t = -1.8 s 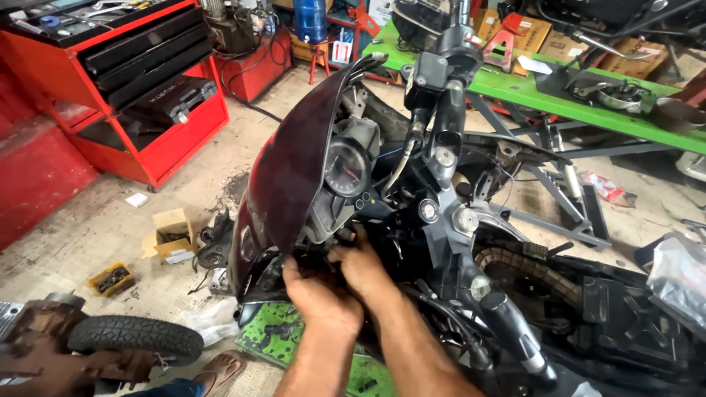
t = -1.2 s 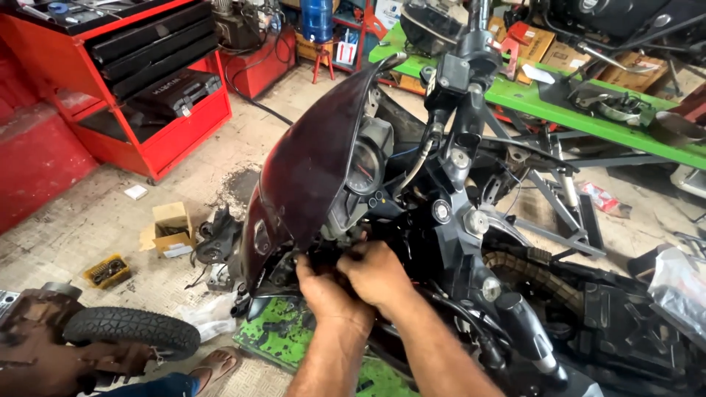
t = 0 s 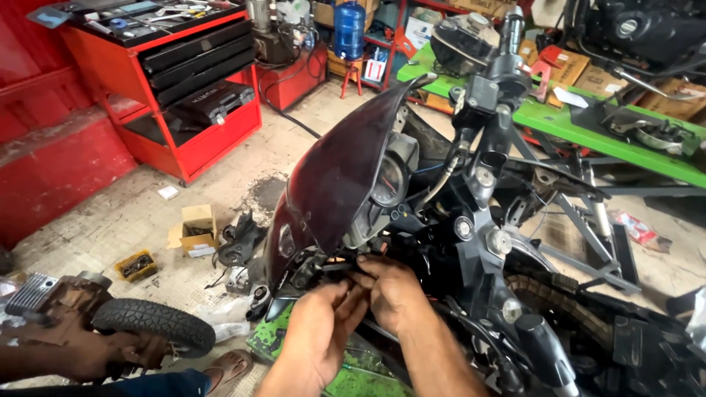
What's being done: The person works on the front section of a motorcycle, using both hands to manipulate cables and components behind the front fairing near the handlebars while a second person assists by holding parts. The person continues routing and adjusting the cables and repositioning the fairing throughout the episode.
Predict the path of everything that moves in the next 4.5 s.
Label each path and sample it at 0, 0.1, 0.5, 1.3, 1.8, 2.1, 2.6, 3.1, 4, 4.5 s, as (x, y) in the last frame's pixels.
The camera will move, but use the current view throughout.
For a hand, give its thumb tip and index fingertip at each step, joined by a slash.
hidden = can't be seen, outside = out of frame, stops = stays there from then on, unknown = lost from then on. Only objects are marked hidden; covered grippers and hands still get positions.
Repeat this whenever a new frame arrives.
left hand: (342, 285)/(351, 284) (346, 289)/(356, 283) (346, 291)/(336, 288) (354, 271)/(354, 279) (354, 276)/(357, 280) (362, 276)/(365, 278) (368, 278)/(369, 284) (362, 302)/(360, 300) (340, 299)/(351, 290) (340, 300)/(352, 283)

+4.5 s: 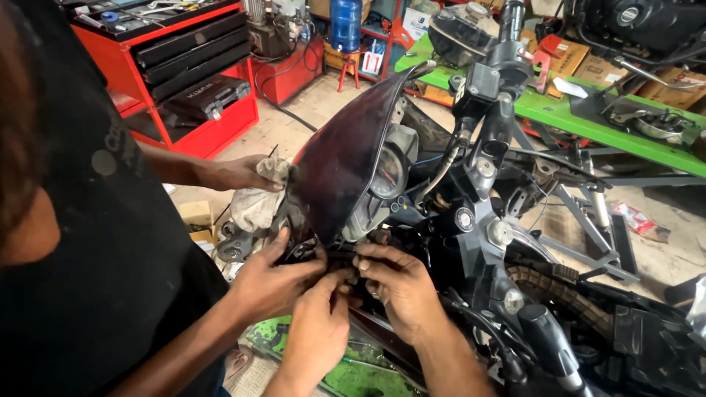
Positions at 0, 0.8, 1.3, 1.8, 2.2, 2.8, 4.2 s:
black wiring harness: (346, 268) (353, 271) (348, 270) (346, 266) (344, 265) (348, 259) (354, 256)
left hand: (341, 293)/(353, 276) (354, 288)/(355, 272) (350, 288)/(349, 279) (349, 287)/(345, 272) (348, 287)/(344, 278) (336, 276)/(338, 257) (327, 252)/(352, 239)
right hand: (363, 265)/(358, 249) (369, 262)/(368, 252) (365, 265)/(361, 256) (357, 275)/(355, 266) (355, 283)/(354, 274) (373, 244)/(365, 243) (390, 237)/(386, 232)

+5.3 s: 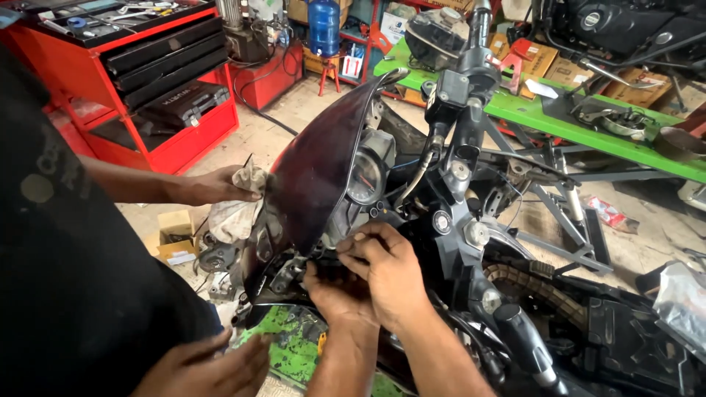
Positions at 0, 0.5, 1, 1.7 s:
left hand: (308, 267)/(330, 252) (308, 267)/(327, 242) (312, 265)/(347, 246) (306, 269)/(336, 245)
right hand: (363, 240)/(355, 235) (370, 245)/(365, 240) (355, 262)/(349, 254) (359, 255)/(355, 254)

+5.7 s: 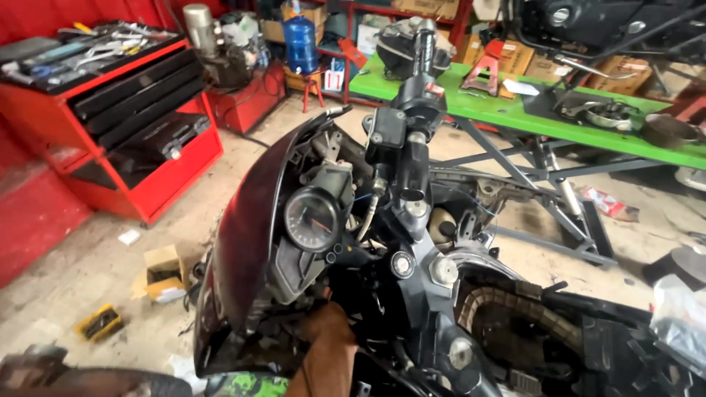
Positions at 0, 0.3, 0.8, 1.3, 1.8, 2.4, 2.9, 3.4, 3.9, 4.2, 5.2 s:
thin black zip tie: hidden hidden hidden (323, 383) (338, 382) (327, 385) (325, 378) (319, 369) (322, 354) (324, 345) hidden
black wiring harness: (312, 303) (311, 307) (319, 309) (339, 304) (355, 303) (353, 302) (340, 307) (351, 307) (390, 318) (379, 330) (357, 313)
motorcycle handlebar assembly: (428, 262) (428, 262) (428, 262) (428, 262) (428, 262) (428, 262) (428, 262) (444, 270) (432, 263) stops
left hand: (346, 318)/(336, 315) (339, 338)/(330, 333) (326, 341)/(319, 332) (340, 344)/(338, 330) (332, 324)/(335, 309) (337, 296)/(348, 281) (341, 293)/(355, 280) (341, 305)/(349, 304) (390, 334)/(392, 301) (382, 347)/(382, 333) (354, 337)/(373, 331)

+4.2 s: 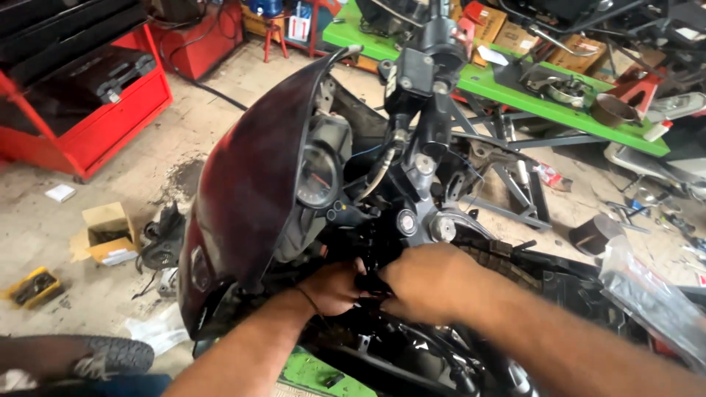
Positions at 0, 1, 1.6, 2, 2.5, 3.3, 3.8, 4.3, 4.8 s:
black electrical tape roll: hidden hidden hidden hidden hidden hidden outside (268, 378) (378, 325)
thin black zip tie: (308, 300) hidden hidden hidden hidden (316, 279) hidden hidden hidden
black wiring harness: (371, 282) (346, 268) (336, 274) (342, 277) (347, 283) hidden hidden hidden (356, 282)
left hand: (368, 299)/(365, 286) (339, 291)/(356, 285) (340, 288)/(352, 284) (339, 294)/(354, 282) (342, 305)/(346, 296) (329, 296)/(342, 293) outside (341, 286)/(340, 269) (342, 305)/(345, 299)
right hand: (393, 312)/(399, 293) (358, 279)/(356, 269) (351, 272)/(342, 263) (376, 283)/(362, 276) (360, 295)/(368, 279) outside/(234, 393) outside/(99, 390) (343, 370)/(323, 372) (374, 346)/(376, 339)

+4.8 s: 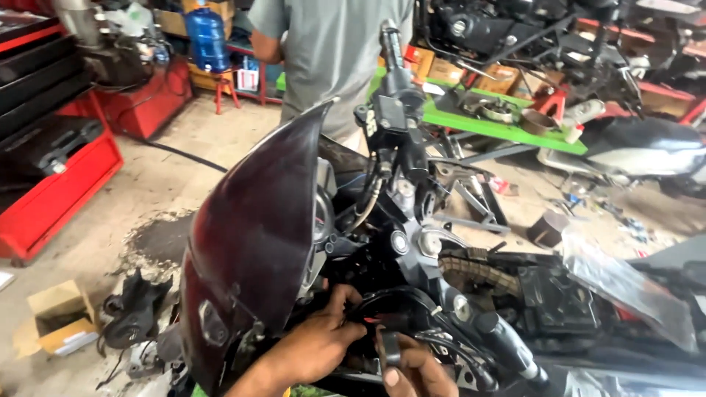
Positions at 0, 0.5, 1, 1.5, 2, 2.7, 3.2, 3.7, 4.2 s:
black electrical tape roll: (390, 348) (375, 345) (378, 341) (370, 343) (369, 347) (366, 343) stops
black wiring harness: (364, 311) (386, 314) (388, 317) (392, 317) (388, 314) stops
left hand: (356, 335)/(356, 329) (366, 331)/(377, 318) (353, 326)/(372, 307) (362, 328)/(382, 312) (357, 327)/(378, 312) (355, 330)/(377, 299) (363, 336)/(370, 325) stops
right hand: (392, 370)/(391, 363) (375, 375)/(371, 360) (378, 362)/(370, 349) (372, 353)/(367, 352) (378, 366)/(368, 357) (373, 357)/(367, 352) (371, 352)/(378, 341) (366, 351)/(373, 327) (363, 351)/(373, 343)

